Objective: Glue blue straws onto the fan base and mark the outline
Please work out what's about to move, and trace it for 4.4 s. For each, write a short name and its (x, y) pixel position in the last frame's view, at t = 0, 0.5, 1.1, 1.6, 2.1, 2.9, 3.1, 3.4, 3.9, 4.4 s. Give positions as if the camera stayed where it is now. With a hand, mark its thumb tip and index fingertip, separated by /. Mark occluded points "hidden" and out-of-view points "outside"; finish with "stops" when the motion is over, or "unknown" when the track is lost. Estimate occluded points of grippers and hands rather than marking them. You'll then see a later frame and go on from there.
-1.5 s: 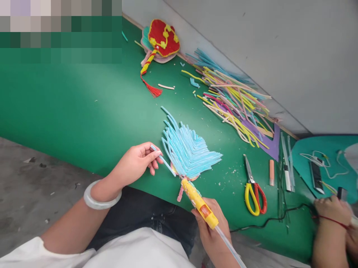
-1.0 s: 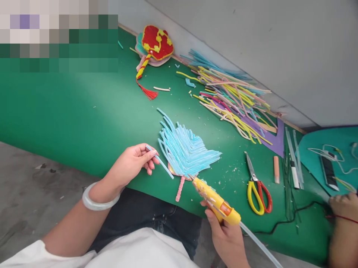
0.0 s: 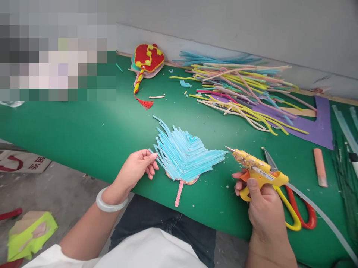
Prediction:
yellow hot glue gun: (260, 171) (262, 172) (261, 172) (260, 172) (259, 172) (259, 172) (259, 172) (259, 171) (258, 171) (207, 185)
left hand: (162, 154)/(154, 162) (163, 153)/(155, 161) (163, 153)/(156, 160) (163, 153)/(155, 160) (162, 153)/(155, 160) (163, 153)/(155, 159) (162, 152)/(155, 156) (160, 152)/(154, 151) (160, 154)/(153, 152) (157, 154)/(153, 154)
right hand: (248, 177)/(238, 176) (249, 179)/(238, 178) (249, 179)/(237, 178) (248, 179)/(237, 178) (247, 178)/(237, 178) (247, 179)/(237, 178) (246, 179)/(237, 178) (246, 178)/(237, 178) (246, 178)/(236, 178) (198, 195)/(197, 191)

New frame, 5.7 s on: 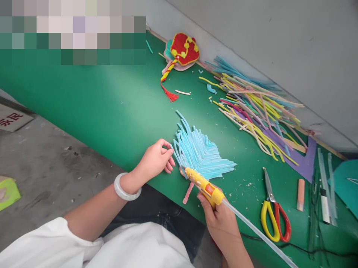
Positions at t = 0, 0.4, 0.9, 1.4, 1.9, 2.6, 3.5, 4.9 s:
yellow hot glue gun: (205, 187) (205, 188) (206, 191) (212, 195) (231, 193) (249, 200) (272, 211) (283, 186)
left hand: (174, 150)/(171, 149) (173, 150)/(171, 150) (173, 150)/(171, 149) (173, 150)/(171, 149) (174, 149)/(172, 149) (176, 149)/(172, 141) (176, 144)/(168, 146) (185, 142)/(176, 142)
right hand: (200, 195)/(199, 186) (201, 197)/(199, 186) (203, 200)/(202, 190) (207, 203)/(205, 194) (220, 201)/(216, 194) (237, 205)/(227, 200) (261, 211)/(247, 208) (275, 187)/(254, 183)

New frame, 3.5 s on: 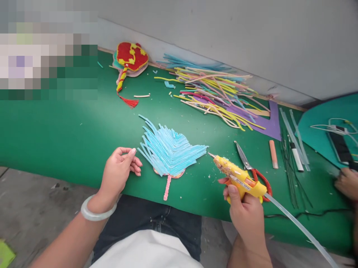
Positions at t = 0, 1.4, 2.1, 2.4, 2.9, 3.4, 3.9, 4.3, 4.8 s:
yellow hot glue gun: (239, 179) (243, 153) stops
short light blue pipe cleaner: hidden hidden hidden hidden hidden hidden (178, 156) (182, 170) (180, 172)
left hand: (138, 148)/(134, 152) (142, 144)/(137, 146) (164, 195)/(157, 200) (165, 194)/(159, 201) (173, 141)/(176, 132) (174, 129)/(173, 131) (182, 148)/(176, 151) (185, 168)/(183, 174) (183, 170)/(182, 174)
right hand: (229, 183)/(222, 185) (236, 157)/(224, 159) stops

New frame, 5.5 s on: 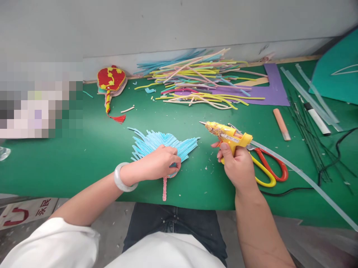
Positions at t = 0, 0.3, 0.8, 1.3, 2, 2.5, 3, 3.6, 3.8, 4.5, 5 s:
yellow hot glue gun: (229, 136) (229, 136) (228, 136) (228, 136) (231, 135) (266, 111) (246, 121) stops
short light blue pipe cleaner: (174, 170) (175, 168) (179, 178) hidden hidden hidden hidden hidden hidden hidden hidden
left hand: (175, 168)/(176, 172) (176, 163)/(176, 166) (177, 182)/(179, 175) (179, 180)/(175, 182) (149, 131)/(141, 112) (137, 132)/(133, 120) (152, 146)/(157, 137) (160, 162)/(171, 155) (159, 159)/(169, 153) (150, 130)/(157, 121) (159, 137)/(167, 135)
right hand: (221, 142)/(215, 146) (221, 142)/(215, 146) (221, 141)/(214, 146) (221, 142)/(215, 146) (223, 140)/(217, 143) (255, 113)/(256, 122) (251, 117)/(256, 128) (173, 177)/(175, 169) (164, 185)/(170, 176) (154, 196)/(157, 190) (154, 193)/(157, 188)

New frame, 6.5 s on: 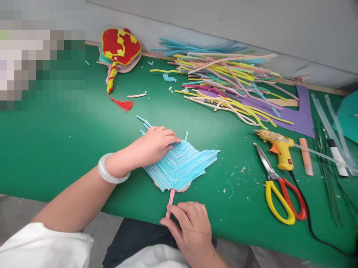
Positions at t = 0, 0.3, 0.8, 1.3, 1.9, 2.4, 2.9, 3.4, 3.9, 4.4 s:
left hand: (174, 145)/(180, 145) (174, 145)/(180, 145) (174, 147)/(182, 146) (174, 148)/(183, 147) (172, 148)/(185, 137) (175, 146)/(185, 142) (176, 157)/(183, 154) (176, 160)/(182, 154) stops

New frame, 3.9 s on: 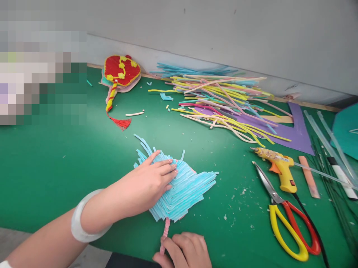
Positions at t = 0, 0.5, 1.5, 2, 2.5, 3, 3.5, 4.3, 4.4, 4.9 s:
blue fan with pink handle: (172, 189) (172, 189) (170, 184) stops
left hand: (171, 184)/(179, 175) (171, 185)/(179, 176) (140, 127)/(137, 131) (91, 150)/(103, 141) (168, 206)/(176, 180) (170, 201)/(178, 178) (112, 197)/(121, 188) (144, 230)/(155, 211) (134, 227)/(137, 208) (126, 203)/(128, 183)
right hand: (159, 254)/(164, 241) (159, 252)/(164, 242) outside/(161, 249) outside/(173, 259) (174, 209)/(178, 177) (172, 206)/(175, 177) (215, 219)/(213, 196) (176, 230)/(180, 196) (194, 228)/(199, 194) (172, 202)/(176, 174)

